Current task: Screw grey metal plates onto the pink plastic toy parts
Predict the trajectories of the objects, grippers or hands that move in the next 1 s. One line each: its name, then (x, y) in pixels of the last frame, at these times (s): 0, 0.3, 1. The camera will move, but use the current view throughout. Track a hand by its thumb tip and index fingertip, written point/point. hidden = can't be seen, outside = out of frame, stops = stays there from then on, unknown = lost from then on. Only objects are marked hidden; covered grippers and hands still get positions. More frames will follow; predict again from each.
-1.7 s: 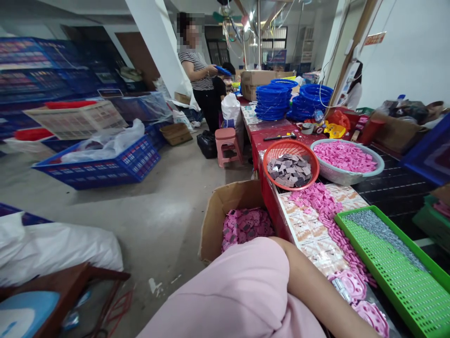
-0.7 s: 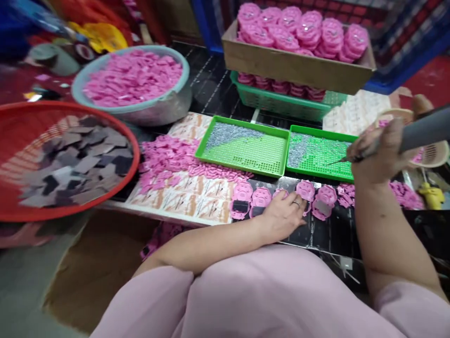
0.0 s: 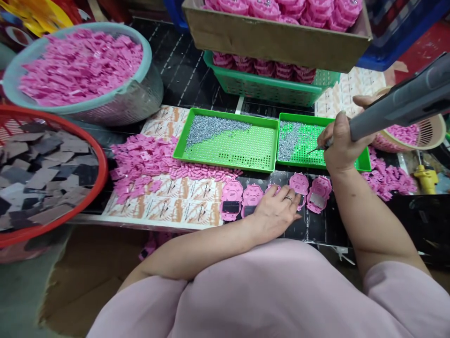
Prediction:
grey electric screwdriver: (394, 106) (389, 131) (376, 206)

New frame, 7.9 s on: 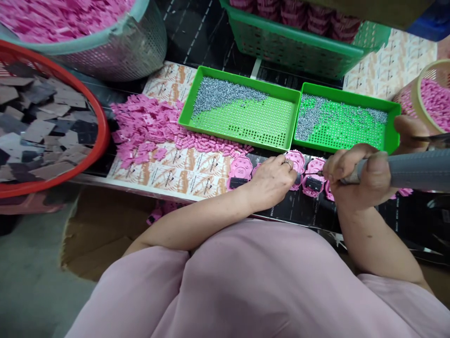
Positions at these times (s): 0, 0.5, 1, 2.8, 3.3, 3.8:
grey electric screwdriver: (408, 171) (425, 165) hidden hidden (443, 87) (421, 176)
left hand: (291, 180)/(289, 177) (291, 181)/(288, 178) (290, 182)/(288, 176) (291, 181)/(288, 178) (291, 181)/(289, 176) (292, 195)/(299, 179)
right hand: (371, 156)/(346, 182) (378, 150)/(352, 172) unknown

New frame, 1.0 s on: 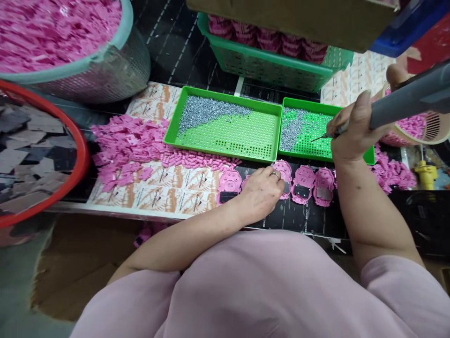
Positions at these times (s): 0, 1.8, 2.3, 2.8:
grey electric screwdriver: hidden hidden (397, 104) (382, 189)
left hand: (281, 191)/(279, 186) (281, 191)/(278, 187) (282, 190)/(279, 186) (283, 205)/(288, 188)

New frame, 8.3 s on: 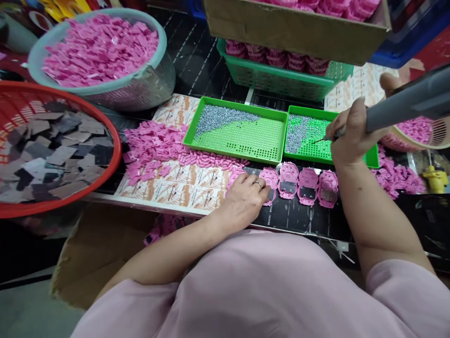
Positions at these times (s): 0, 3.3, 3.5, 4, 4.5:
grey electric screwdriver: (397, 108) (357, 184) (347, 184) (331, 187) (327, 186)
right hand: (357, 97)/(364, 94) (339, 167)/(319, 194) (325, 168)/(311, 192) (308, 175)/(302, 195) (298, 178)/(297, 200)

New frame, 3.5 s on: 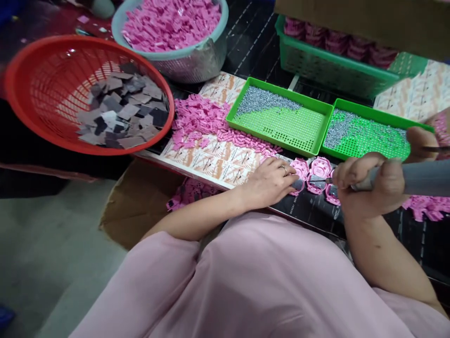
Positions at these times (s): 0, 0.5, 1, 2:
grey electric screwdriver: (415, 178) (397, 177) (393, 176) outside
right hand: (392, 158)/(360, 184) (371, 162)/(351, 184) (358, 163)/(344, 188) (429, 95)/outside

